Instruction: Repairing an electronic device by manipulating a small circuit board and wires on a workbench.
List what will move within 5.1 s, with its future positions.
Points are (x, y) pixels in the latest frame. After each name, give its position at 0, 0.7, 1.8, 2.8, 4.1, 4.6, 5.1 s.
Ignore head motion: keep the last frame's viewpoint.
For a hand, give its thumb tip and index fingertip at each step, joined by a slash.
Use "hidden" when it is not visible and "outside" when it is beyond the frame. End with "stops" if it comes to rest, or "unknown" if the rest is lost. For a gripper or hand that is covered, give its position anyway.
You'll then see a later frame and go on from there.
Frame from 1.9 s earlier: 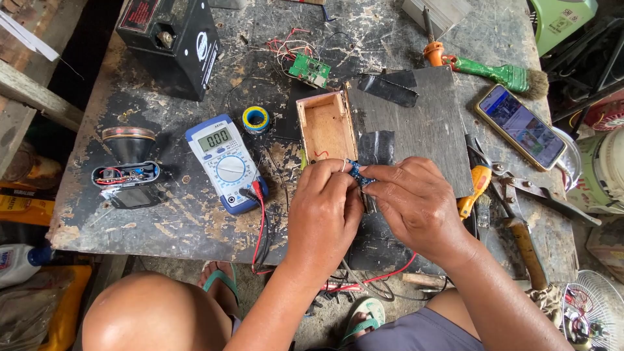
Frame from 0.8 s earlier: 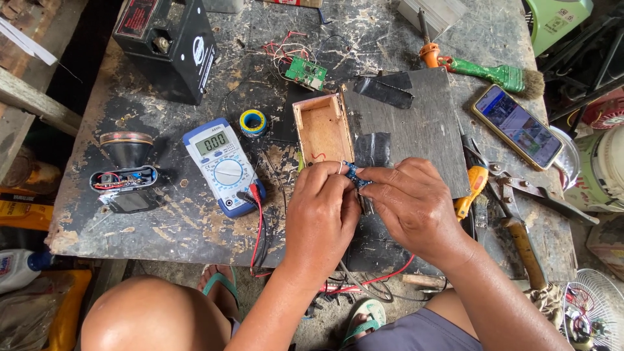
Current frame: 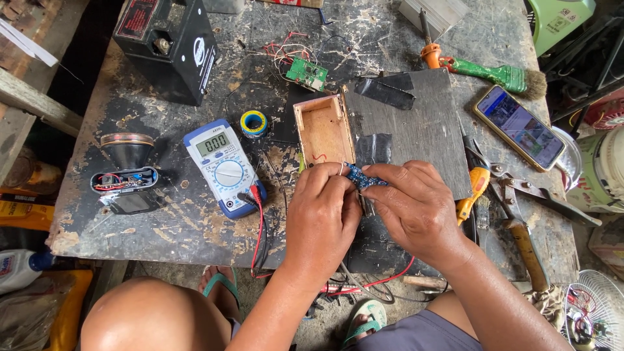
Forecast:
left hand: (349, 191)/(349, 193) (349, 194)/(349, 192) (353, 204)/(354, 206) (339, 196)/(339, 188) (337, 202)/(350, 183) (339, 199)/(347, 177) (337, 198)/(344, 179)
right hand: (371, 190)/(367, 195) (378, 185)/(374, 188) (388, 184)/(380, 184) (384, 187)/(382, 191) stops

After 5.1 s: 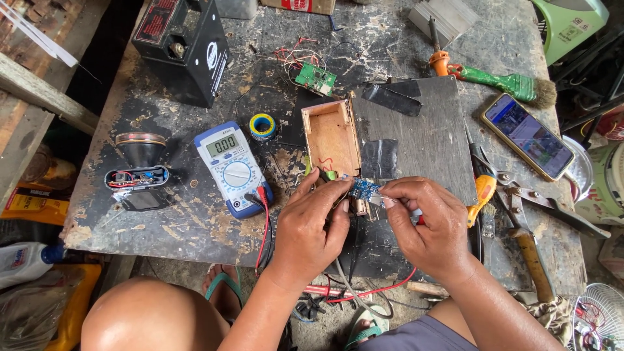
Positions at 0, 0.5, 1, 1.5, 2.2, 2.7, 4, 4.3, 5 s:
grey cable with thin wire ends: (344, 280) (344, 279) (344, 279) (344, 280) (348, 290) stops
left hand: (343, 201)/(351, 183) (339, 201)/(357, 176) (345, 204)/(360, 188) (347, 204)/(352, 200) (355, 214)/(353, 217) stops

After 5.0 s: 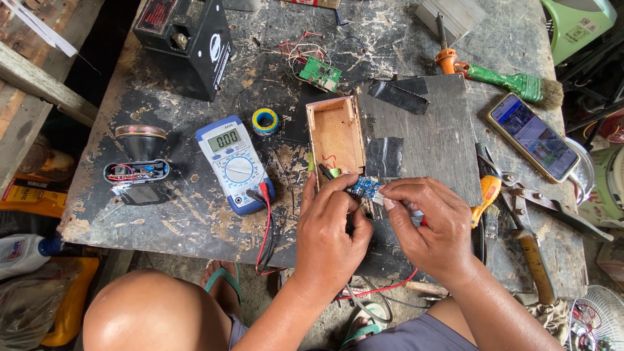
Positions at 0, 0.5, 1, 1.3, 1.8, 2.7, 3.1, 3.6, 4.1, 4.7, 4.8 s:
grey cable with thin wire ends: (351, 291) (350, 289) (346, 282) (346, 282) (349, 280) (346, 276) (345, 271) (347, 269) (347, 272) (350, 277) (350, 278)
left hand: (357, 210)/(357, 214) (356, 212)/(355, 215) (344, 203)/(348, 207) (340, 195)/(341, 193) (358, 195)/(365, 191) (370, 198)/(370, 191) (363, 192)/(370, 190) (362, 191)/(364, 194) (357, 204)/(360, 205) (356, 209)/(356, 209) (357, 208)/(356, 211)
right hand: (386, 193)/(384, 198) (388, 192)/(386, 199) (387, 193)/(384, 198) (386, 193)/(383, 197) (389, 193)/(386, 196) (387, 191)/(387, 193) (387, 191)/(382, 192) (383, 196)/(379, 197) (385, 199)/(377, 204) (379, 205)/(376, 207) (378, 205)/(375, 207)

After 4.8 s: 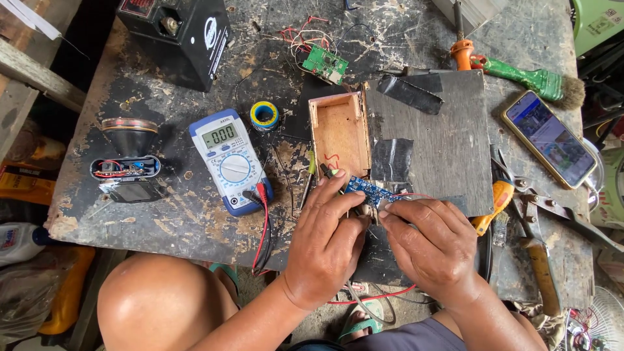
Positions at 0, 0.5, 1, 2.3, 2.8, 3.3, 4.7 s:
grey cable with thin wire ends: (354, 295) (355, 307) (354, 296) (349, 311) (360, 305) (377, 283) (354, 276)
left hand: (363, 220)/(362, 222) (363, 226)/(354, 236) (359, 223)/(356, 231) (355, 216)/(353, 228) (357, 221)/(358, 228) (371, 209)/(368, 220) (361, 207)/(355, 221)

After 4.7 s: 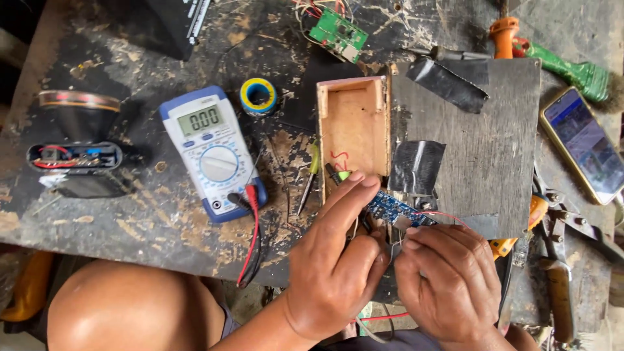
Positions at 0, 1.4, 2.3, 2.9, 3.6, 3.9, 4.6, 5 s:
small blue circuit board: (398, 211) (390, 219) (388, 219) (386, 217) (387, 217) (388, 218) (390, 223) (388, 223)
grey cable with thin wire ends: (367, 330) outside outside outside outside stops

